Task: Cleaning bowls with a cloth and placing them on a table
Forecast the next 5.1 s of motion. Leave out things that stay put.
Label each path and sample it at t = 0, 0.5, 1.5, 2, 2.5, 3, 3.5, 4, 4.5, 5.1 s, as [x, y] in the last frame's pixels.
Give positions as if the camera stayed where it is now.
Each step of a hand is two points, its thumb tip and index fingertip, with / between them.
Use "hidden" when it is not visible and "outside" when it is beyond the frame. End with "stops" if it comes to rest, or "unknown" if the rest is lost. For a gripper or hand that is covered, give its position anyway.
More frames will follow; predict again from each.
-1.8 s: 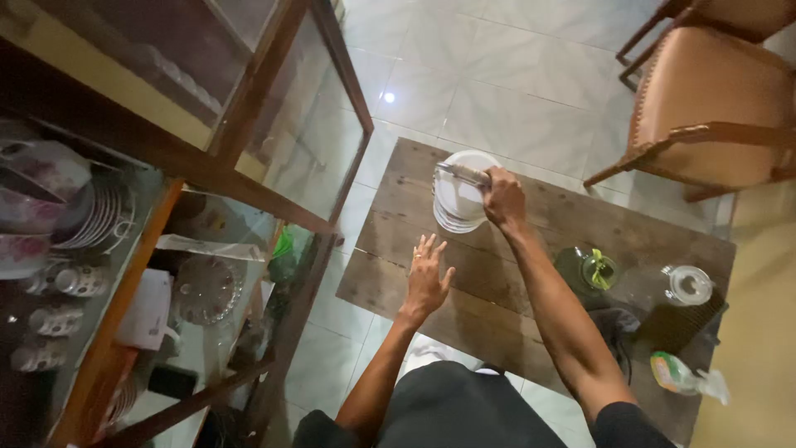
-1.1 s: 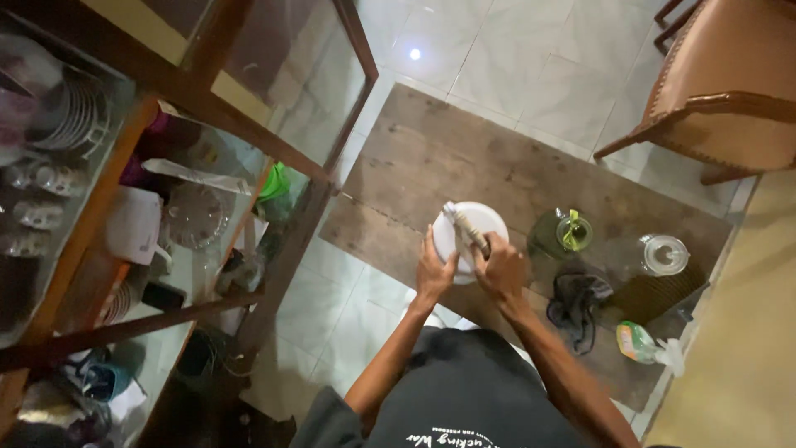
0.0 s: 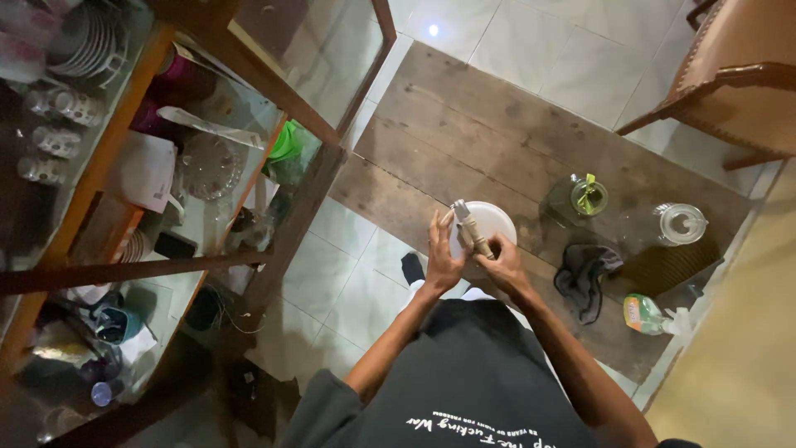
metal carrier frame with wooden handle: [474, 231] [468, 235] [473, 226] [470, 224] [472, 224] [467, 231] [467, 231] [467, 231] [467, 231] [455, 250]
white round lid: [484, 233] [484, 233] [484, 233] [484, 233] [484, 233] [484, 233] [480, 230] [557, 247] [532, 259] [536, 273]
left hand: [473, 247]/[456, 214] [466, 246]/[476, 200] [464, 237]/[455, 198] [464, 235]/[451, 195] [463, 235]/[453, 192] [451, 250]/[436, 228] [452, 251]/[445, 236] [443, 247]/[438, 232] [445, 242]/[440, 223] [443, 257]/[452, 240]
right hand: [476, 258]/[484, 247] [469, 252]/[482, 244] [477, 255]/[484, 246] [477, 255]/[484, 244] [478, 252]/[482, 242] [505, 227]/[519, 217] [495, 213]/[513, 210] [590, 245]/[593, 242] [553, 255]/[562, 256] [555, 273]/[569, 270]

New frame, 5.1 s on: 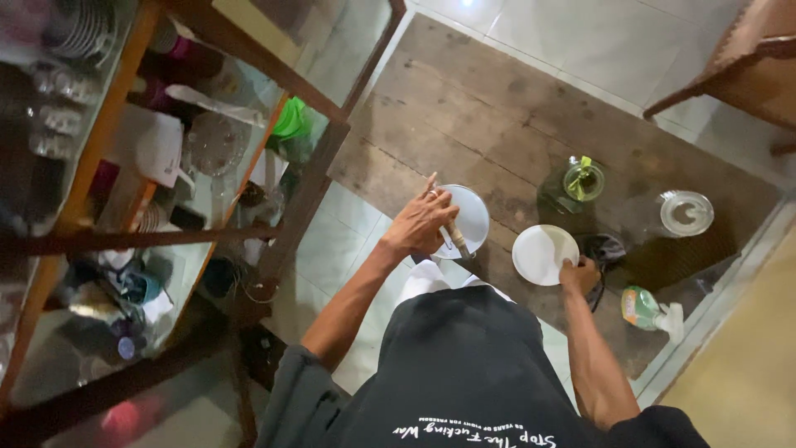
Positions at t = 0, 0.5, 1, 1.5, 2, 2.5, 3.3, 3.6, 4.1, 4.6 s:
metal carrier frame with wooden handle: [450, 228] [450, 209] [431, 198] [426, 197] [415, 197] [417, 194] [419, 196] [415, 198] [407, 192] [407, 189]
white enamel bowl: [456, 220] [456, 220] [435, 214] [463, 235] [510, 186] [510, 150] [515, 155] stops
left hand: [440, 234]/[450, 217] [452, 221]/[438, 210] [444, 206]/[433, 209] [437, 200]/[429, 206] [427, 202]/[419, 214] [427, 199]/[421, 212] [429, 199]/[423, 214] [425, 202]/[418, 213] [416, 195]/[412, 208] [412, 190]/[412, 201]
right hand: [565, 256]/[581, 255] [468, 243]/[481, 232] [472, 226]/[470, 203] [502, 243]/[503, 218] [525, 210]/[544, 197] [518, 173]/[539, 163] [467, 218]/[465, 205] [465, 221]/[464, 205] [465, 216]/[462, 198] [477, 225]/[480, 209]

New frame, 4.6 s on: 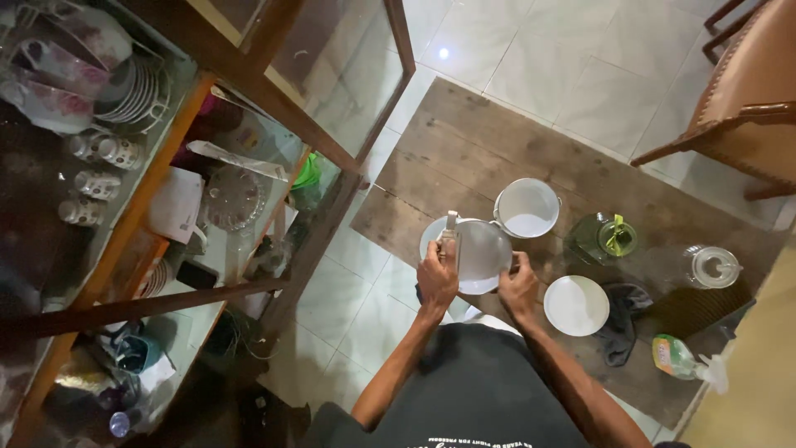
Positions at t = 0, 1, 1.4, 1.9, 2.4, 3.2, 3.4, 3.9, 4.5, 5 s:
metal carrier frame with wooden handle: [449, 240] [433, 234] [432, 233] [432, 236] [436, 239] [435, 240] [434, 241] [433, 239] [414, 238] [416, 228]
white enamel bowl: [475, 256] [464, 177] [468, 176] [460, 176] stops
white enamel bowl: [433, 241] [433, 241] [433, 241] [435, 244] [441, 246] [444, 245] [439, 248] [439, 249] [470, 240] [523, 131]
left hand: [451, 241]/[446, 250] [435, 235]/[435, 248] [435, 233]/[438, 245] [437, 230]/[435, 245] [438, 233]/[436, 247] [436, 234]/[434, 250] [435, 233]/[433, 248] [432, 232]/[429, 250] [412, 231]/[414, 248] [416, 225]/[418, 245]
right hand: [505, 271]/[507, 255] [495, 175]/[493, 165] [498, 177]/[497, 166] [463, 243]/[461, 236] [474, 246]/[470, 236] [471, 242]/[463, 224] [467, 243]/[460, 227] [469, 241]/[460, 225] [507, 228]/[495, 213] [553, 149]/[555, 130]

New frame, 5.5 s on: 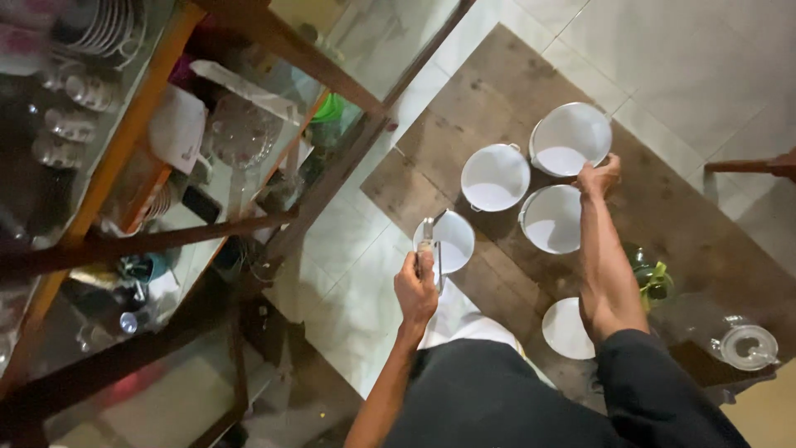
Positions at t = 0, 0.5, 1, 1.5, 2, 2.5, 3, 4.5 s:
metal carrier frame with wooden handle: [427, 250] [426, 265] [414, 284] [370, 292] [371, 230] [365, 181] [391, 220] [447, 237]
white enamel bowl: [445, 241] [454, 242] [419, 272] [463, 249] [487, 117] [507, 109] [511, 104] [511, 104]
left hand: [426, 253]/[427, 271] [426, 255]/[428, 270] [420, 262]/[414, 273] [374, 269]/[380, 280] [389, 234]/[395, 242] [405, 215]/[404, 222] [406, 234]/[403, 236] [429, 256]/[427, 250]
right hand: [590, 161]/[606, 153] [479, 245]/[483, 236] [455, 278]/[452, 257] [496, 257]/[502, 239] [509, 146]/[521, 136] [521, 137]/[531, 131] [480, 202]/[473, 183] [556, 342]/[570, 350]

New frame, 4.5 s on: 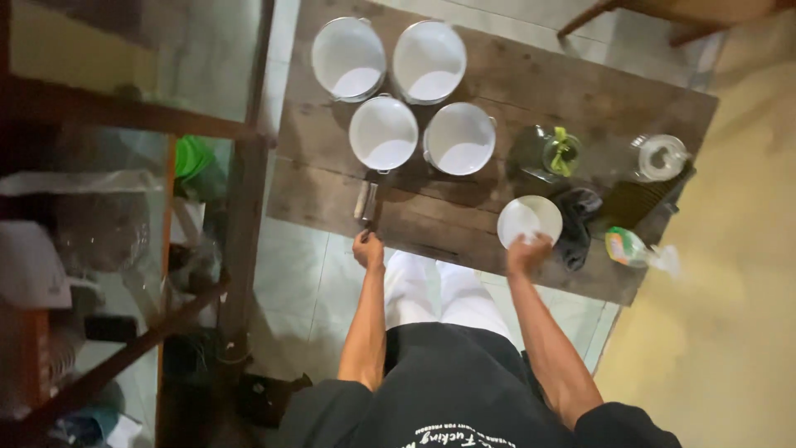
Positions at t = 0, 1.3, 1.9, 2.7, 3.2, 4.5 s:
metal carrier frame with wooden handle: [367, 203] [384, 192] stops
white round lid: [529, 224] [484, 267] [517, 264] [528, 253] stops
spray bottle: [637, 251] [637, 251] [700, 244] [692, 326] [691, 330] [718, 335]
left hand: [372, 231]/[367, 228] [458, 263]/[451, 266] [488, 257]/[479, 259] [503, 242]/[492, 243] [501, 241]/[490, 243] [507, 241]/[496, 243]
right hand: [525, 231]/[540, 229] [569, 239]/[573, 243] [677, 232]/[698, 221] [651, 305]/[656, 320] [642, 308]/[649, 325] [637, 299]/[647, 311]

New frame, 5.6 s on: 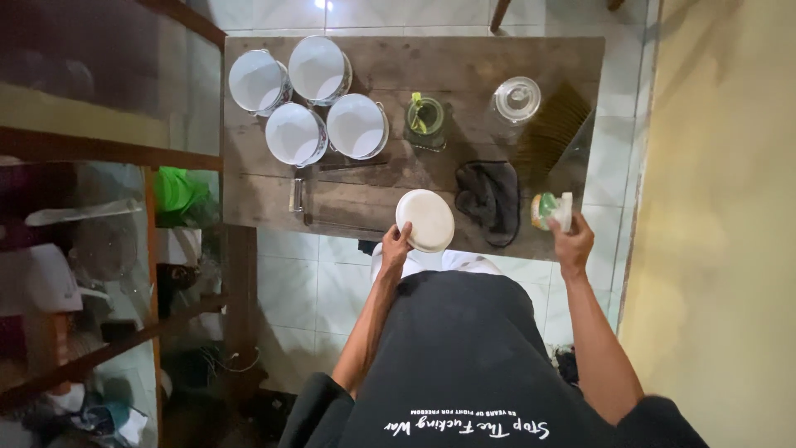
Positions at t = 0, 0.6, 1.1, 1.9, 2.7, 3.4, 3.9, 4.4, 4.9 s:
white round lid: [424, 220] [409, 244] [384, 260] [322, 364] [308, 318] [294, 338] [301, 320] [267, 330] [286, 368]
spray bottle: [552, 212] [459, 257] stops
gray and yellow cloth: [489, 199] [485, 195] [446, 202] [327, 334] [299, 308] [318, 290] [300, 297] [296, 303] [313, 302]
left hand: [410, 221]/[408, 226] [384, 251]/[392, 257] [355, 265]/[373, 260] [285, 365]/[325, 331] [294, 327]/[324, 319] [280, 354]/[302, 350] [270, 337]/[286, 323] [250, 360]/[271, 340] [267, 384]/[275, 371]
right hand: [546, 219]/[562, 214] [506, 192]/[520, 177] [443, 193]/[450, 194] [359, 359]/[325, 340] [312, 318]/[295, 299] [297, 267]/[287, 270] [279, 288]/[265, 281] [315, 328]/[299, 310] [296, 288]/[273, 278]

